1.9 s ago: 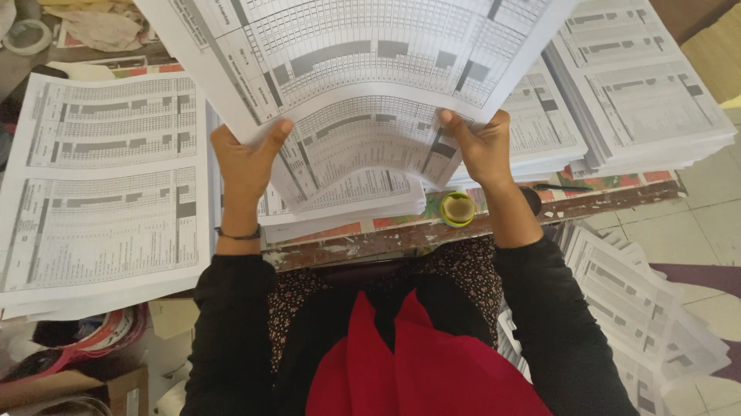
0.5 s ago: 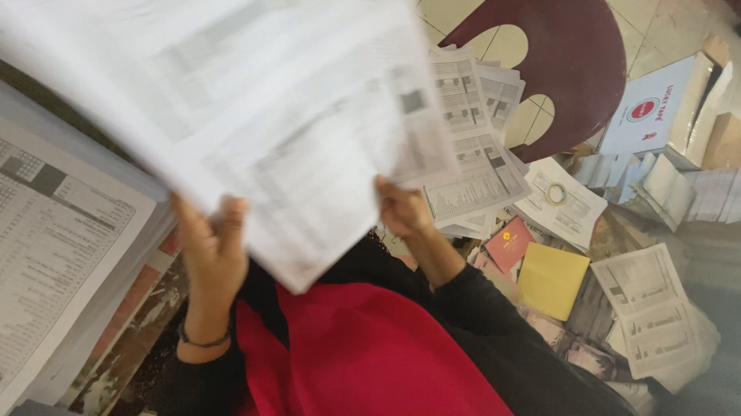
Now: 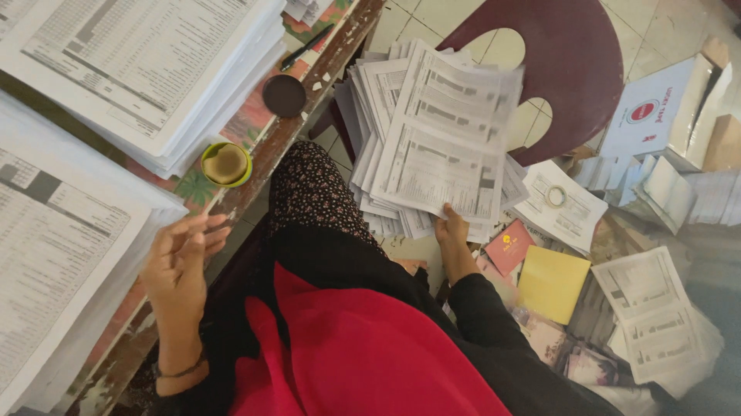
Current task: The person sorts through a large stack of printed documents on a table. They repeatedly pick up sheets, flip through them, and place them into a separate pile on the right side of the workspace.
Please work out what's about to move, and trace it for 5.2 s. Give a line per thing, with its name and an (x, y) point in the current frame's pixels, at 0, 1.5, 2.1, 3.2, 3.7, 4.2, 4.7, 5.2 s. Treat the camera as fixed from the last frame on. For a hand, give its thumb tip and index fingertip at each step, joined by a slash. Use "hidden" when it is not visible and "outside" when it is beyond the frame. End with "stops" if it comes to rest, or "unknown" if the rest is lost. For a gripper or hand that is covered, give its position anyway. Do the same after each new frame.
set of printed forms: (449, 139) (417, 167) stops
left hand: (198, 232)/(205, 219) (243, 202)/(227, 170) (205, 155)/(185, 132) outside outside (203, 292)/(152, 292) outside outside/(25, 396)
right hand: (448, 204)/(459, 213) outside (222, 35)/(216, 34) (13, 308)/(32, 301) outside outside (109, 386)/(121, 374) outside

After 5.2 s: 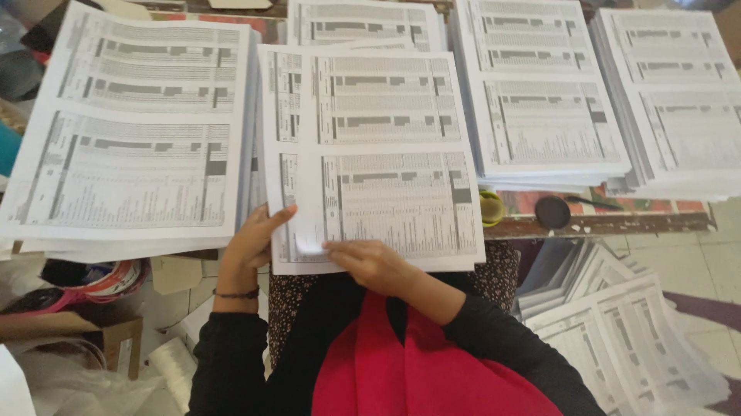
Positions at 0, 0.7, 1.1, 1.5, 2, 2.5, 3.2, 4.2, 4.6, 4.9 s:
set of printed forms: (376, 159) (365, 185) (375, 148) (406, 77) (398, 60) (385, 81) (434, 151) (634, 349) (647, 339) (647, 339)
left hand: (299, 206)/(302, 201) (299, 236)/(295, 224) (295, 209)/(294, 183) (291, 74)/(271, 35) (316, 115)/(311, 108) (314, 164)/(318, 164) (367, 215)/(358, 190) (430, 243)/(439, 238) (433, 240)/(445, 233) (426, 236)/(436, 232)
right hand: (331, 267)/(333, 264) (433, 214)/(448, 207) (453, 214)/(454, 192) (520, 105)/(523, 101) (483, 116)/(481, 115) (460, 187)/(457, 185) (465, 248)/(471, 226) outside outside (511, 404)/(514, 400)

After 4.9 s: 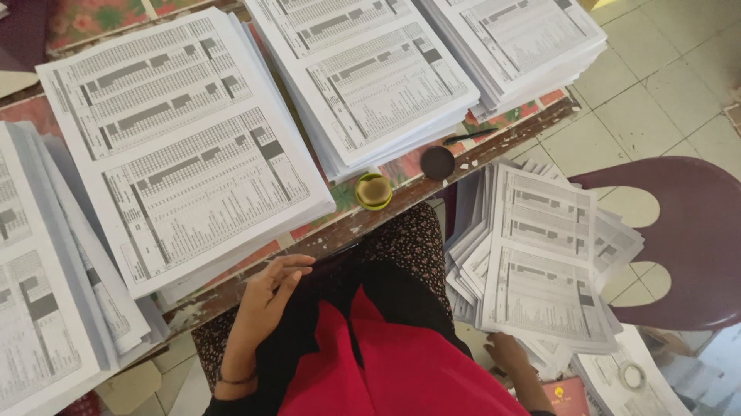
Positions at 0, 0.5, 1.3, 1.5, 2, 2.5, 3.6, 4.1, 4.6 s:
set of printed forms: (509, 17) (509, 17) (509, 17) (509, 17) outside (375, 81) (174, 115) (194, 73) (77, 179)
left hand: (300, 271)/(312, 259) (371, 249)/(372, 225) (353, 237)/(362, 210) (376, 237)/(372, 194) (356, 186)/(349, 154) (324, 180)/(313, 154) (75, 399)/(55, 386) outside (277, 271)/(266, 251)
right hand: (484, 344)/(486, 338) (469, 279)/(470, 279) (405, 185)/(395, 173) (490, 116)/(493, 76) (505, 75)/(503, 67) (368, 154)/(357, 145) (283, 92)/(295, 93) (310, 44)/(325, 49) (220, 178)/(243, 185)

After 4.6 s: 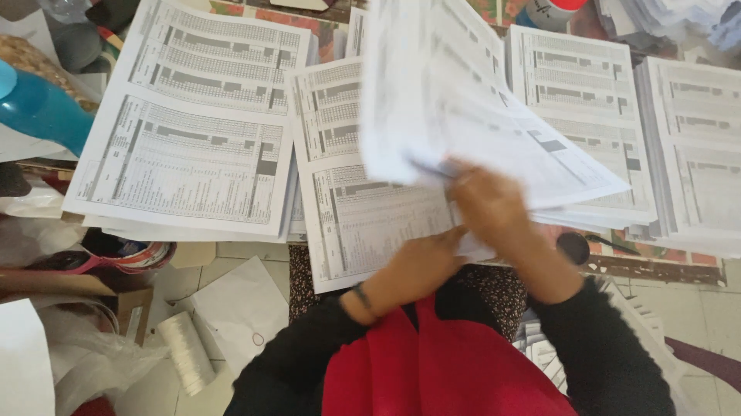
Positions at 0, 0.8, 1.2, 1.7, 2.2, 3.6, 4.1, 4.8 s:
set of printed forms: (463, 127) (396, 169) (404, 196) (491, 119) (525, 90) (634, 285) (608, 389) (662, 376)
left hand: (453, 254)/(454, 235) (327, 220)/(321, 206) (315, 218)/(309, 199) (359, 161)/(337, 98) (398, 136)/(391, 109) (597, 298)/(618, 262) (521, 247)/(532, 245) (492, 270)/(506, 243)
right hand: (492, 170)/(489, 182) (367, 266)/(382, 263) (447, 244)/(445, 242) (525, 202)/(538, 186) (529, 174)/(545, 155) (599, 373)/(603, 360) (540, 414)/outside (521, 280)/(528, 260)

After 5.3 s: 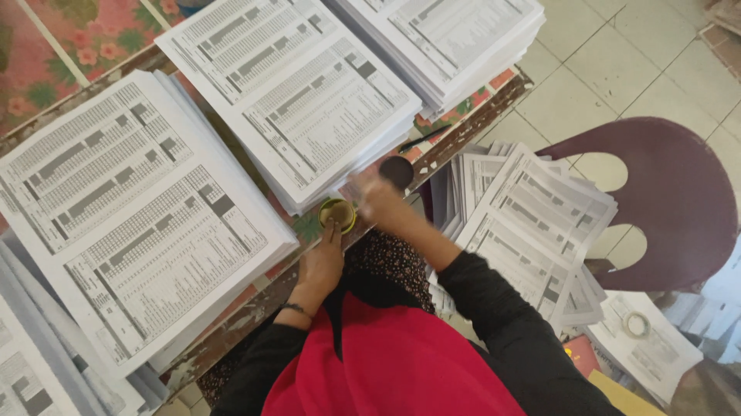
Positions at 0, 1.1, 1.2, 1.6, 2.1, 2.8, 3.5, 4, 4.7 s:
set of printed forms: (446, 17) (283, 94) (260, 120) (124, 241) (152, 194) (38, 147) (95, 291) (98, 322) (120, 312)
left hand: (337, 254)/(336, 226) (279, 218)/(251, 195) (254, 261)/(202, 235) (159, 338)/(162, 333) outside (262, 288)/(233, 258) (166, 360)/(173, 358) (158, 369)/(146, 368) (109, 396)/(109, 375)
right hand: (357, 197)/(352, 191) (311, 176)/(303, 169) (297, 155)/(289, 139) (189, 311)/(157, 320) (202, 174)/(200, 166) (160, 171)/(176, 171) (214, 347)/(206, 350) (203, 415)/(175, 396) (275, 273)/(265, 260)

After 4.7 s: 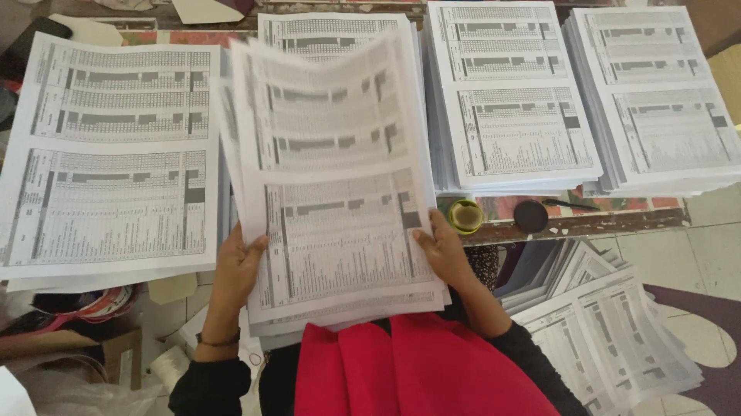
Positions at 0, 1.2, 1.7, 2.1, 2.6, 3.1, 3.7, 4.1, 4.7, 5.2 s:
set of printed forms: (333, 179) (374, 72) (415, 126) (528, 177) (668, 345) (595, 352) (622, 326) stops
set of printed forms: hidden hidden hidden hidden hidden hidden (729, 146) (729, 146) (722, 113) (620, 126)
left hand: (262, 232)/(263, 218) (306, 128)/(290, 97) (310, 165)/(303, 135) (429, 202)/(431, 182) (466, 259)/(484, 245) (425, 231)/(436, 219) (438, 245)/(449, 222) (443, 248)/(459, 218) (461, 209)/(471, 171) (444, 202)/(454, 170)
right hand: (416, 230)/(413, 215) (445, 123)/(444, 109) (465, 200)/(459, 196) (497, 269)/(500, 257) (610, 415)/(603, 409) outside (465, 241)/(464, 224) (507, 214)/(508, 195) (612, 166)/(613, 164) (492, 184)/(489, 175)

